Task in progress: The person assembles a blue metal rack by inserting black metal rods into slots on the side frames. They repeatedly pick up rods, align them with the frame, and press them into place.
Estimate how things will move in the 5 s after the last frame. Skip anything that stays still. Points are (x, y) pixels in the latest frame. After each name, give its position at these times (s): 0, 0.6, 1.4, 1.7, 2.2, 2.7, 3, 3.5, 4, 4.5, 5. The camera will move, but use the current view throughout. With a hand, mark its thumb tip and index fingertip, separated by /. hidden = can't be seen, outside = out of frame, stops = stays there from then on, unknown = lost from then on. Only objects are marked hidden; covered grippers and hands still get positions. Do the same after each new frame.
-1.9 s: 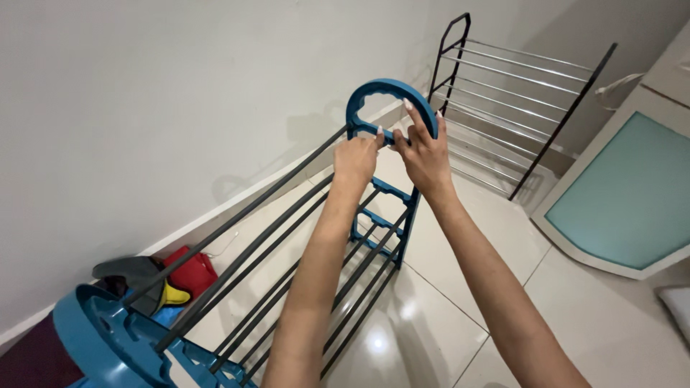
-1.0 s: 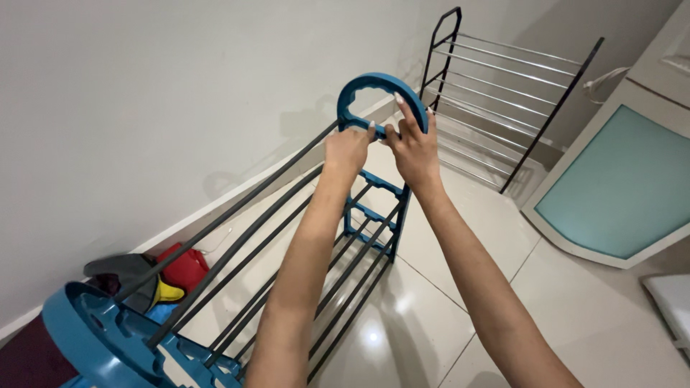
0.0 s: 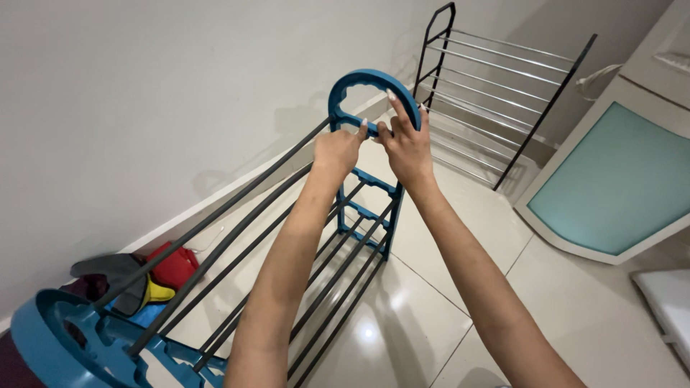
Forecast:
black metal rod: (235, 231) (234, 232) (263, 240) (258, 239) (239, 237) (233, 233) (239, 242) (232, 238) (238, 231) (241, 243) (230, 236)
left hand: (347, 141)/(365, 121) (343, 144)/(367, 124) (362, 149)/(362, 142) (364, 140)/(351, 120) (362, 140)/(359, 132) (356, 129)/(357, 133) (357, 135)/(355, 135) (348, 135)/(349, 140) (373, 122)/(369, 120) (358, 133)/(357, 138) (352, 130)/(353, 135)

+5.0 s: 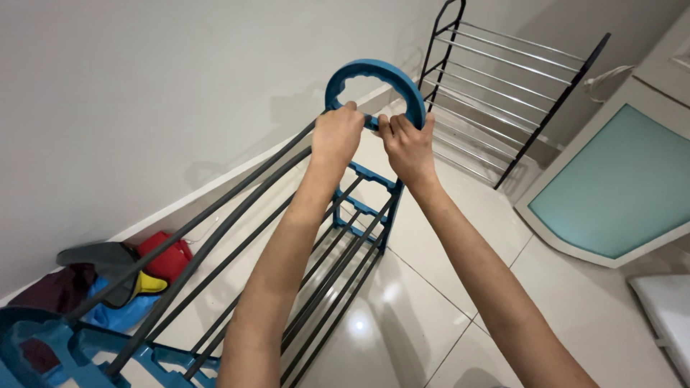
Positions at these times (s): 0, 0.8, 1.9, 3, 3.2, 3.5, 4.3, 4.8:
black metal rod: (222, 228) (223, 230) (217, 231) (226, 236) (225, 231) (221, 230) (245, 246) (253, 236)
left hand: (352, 122)/(353, 127) (357, 130)/(354, 134) (348, 128)/(348, 132) (349, 137)/(348, 143) (349, 131)/(349, 134) (349, 129)/(349, 132) (355, 135)/(357, 133) (346, 147)/(344, 143)

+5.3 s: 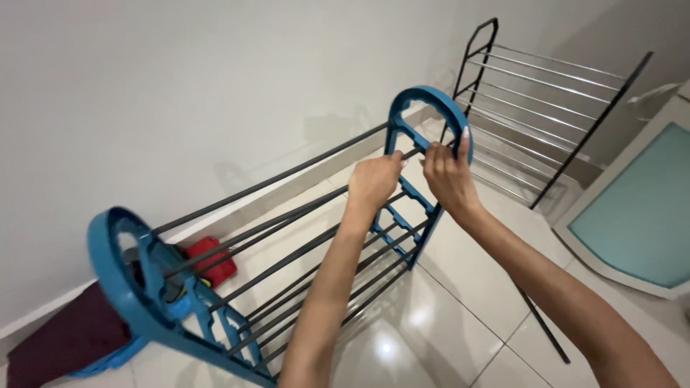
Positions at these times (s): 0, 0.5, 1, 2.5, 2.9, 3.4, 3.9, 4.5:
blue shoe rack with black rods: (293, 264) (302, 261) (314, 260) (319, 245) (322, 246) (359, 245) (394, 240) (392, 244)
black metal rod: (302, 210) (305, 210) (315, 210) (311, 202) (316, 201) (354, 197) (399, 188) (406, 197)
left hand: (404, 164)/(395, 163) (411, 168)/(401, 168) (425, 171)/(422, 167) (434, 175)/(433, 170) (412, 185)/(397, 178) (404, 195)/(397, 195) (341, 179)/(338, 195) (291, 173)/(269, 155)
right hand: (427, 160)/(440, 144) (446, 162)/(450, 154) (480, 144)/(510, 120) (468, 182)/(456, 151) (478, 160)/(472, 165) (402, 189)/(407, 177) (446, 178)/(454, 195) (328, 195)/(338, 193)

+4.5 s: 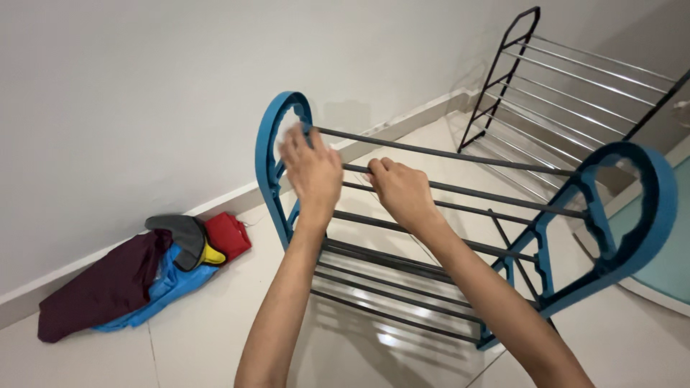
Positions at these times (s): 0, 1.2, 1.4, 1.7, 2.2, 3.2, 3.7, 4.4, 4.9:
blue shoe rack with black rods: (415, 232) (412, 225) (405, 225) (394, 231) (361, 225) (344, 217) stops
black metal rod: (437, 185) (423, 172) (415, 170) (402, 178) (364, 173) (343, 169) stops
black metal rod: (522, 267) (522, 267) (522, 267) (522, 267) (522, 267) (522, 267) (522, 267) (522, 267) (595, 251)
left hand: (330, 149)/(310, 130) (318, 161)/(289, 143) (349, 179)/(329, 168) (327, 170)/(311, 180) (366, 178)/(354, 169) (515, 219)/(513, 181) (591, 254)/(591, 224) (535, 284)/(530, 262) (532, 293)/(531, 274)
right hand: (365, 175)/(375, 173) (345, 179)/(344, 168) (387, 178)/(402, 172) (426, 183)/(446, 179) (392, 183)/(403, 164) (514, 224)/(528, 186) (605, 259)/(630, 229) (559, 298)/(572, 277) (541, 295)/(547, 290)

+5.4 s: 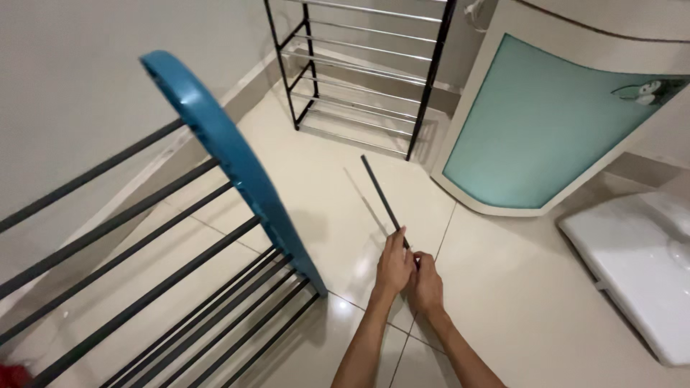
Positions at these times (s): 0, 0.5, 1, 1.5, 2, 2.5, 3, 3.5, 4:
blue shoe rack with black rods: (151, 275) (151, 275) (151, 275) (151, 275) (160, 269) (180, 284) (234, 302) (211, 348) outside
black metal rod: (106, 227) (106, 227) (106, 227) (106, 227) (85, 230) (85, 266) (68, 347) outside hidden
black metal rod: (401, 235) (406, 219) (273, 265) outside outside (51, 314) (125, 312) (149, 290) (105, 370)
left hand: (408, 249)/(402, 226) (406, 272)/(411, 237) (265, 330)/(263, 297) outside outside outside (96, 306)/(103, 303) (76, 323)/(96, 301) outside
right hand: (413, 265)/(417, 255) (381, 268)/(402, 253) (276, 307)/(296, 279) (101, 356)/(94, 335) (33, 328)/(28, 299) (65, 299)/(46, 268) (67, 282)/(101, 271) (84, 267)/(124, 255) (47, 335)/(54, 302)

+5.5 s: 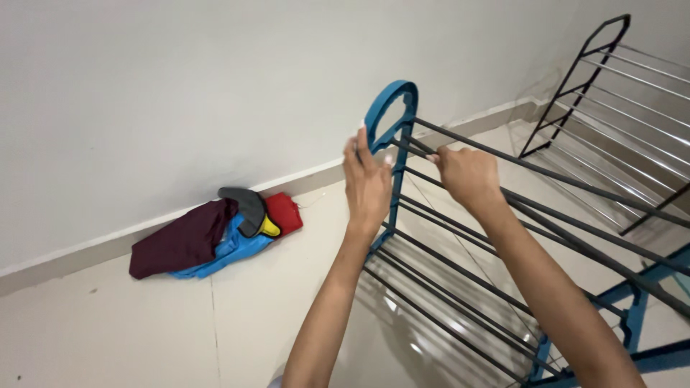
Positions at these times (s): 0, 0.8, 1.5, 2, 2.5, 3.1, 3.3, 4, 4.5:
blue shoe rack with black rods: (480, 253) (502, 240) (510, 245) (507, 243) (508, 243) (510, 241) (509, 239) (512, 243) (501, 243)
black metal rod: (517, 205) (550, 208) (533, 224) (529, 220) (530, 221) (528, 228) (528, 230) (525, 222) (523, 217)
left hand: (386, 160)/(360, 125) (389, 139)/(388, 99) (391, 149)/(395, 96) (395, 148)/(392, 99) (394, 150)/(394, 103) (387, 146)/(391, 119) (389, 143)/(393, 116) (398, 149)/(393, 118) (401, 154)/(379, 126)
right hand: (431, 158)/(444, 162) (463, 138)/(467, 137) (433, 162)/(436, 160) (430, 158)/(434, 158) (428, 163)/(435, 165) (425, 160)/(432, 162) (420, 154)/(430, 160) (418, 152)/(427, 162) (408, 159)/(425, 168)

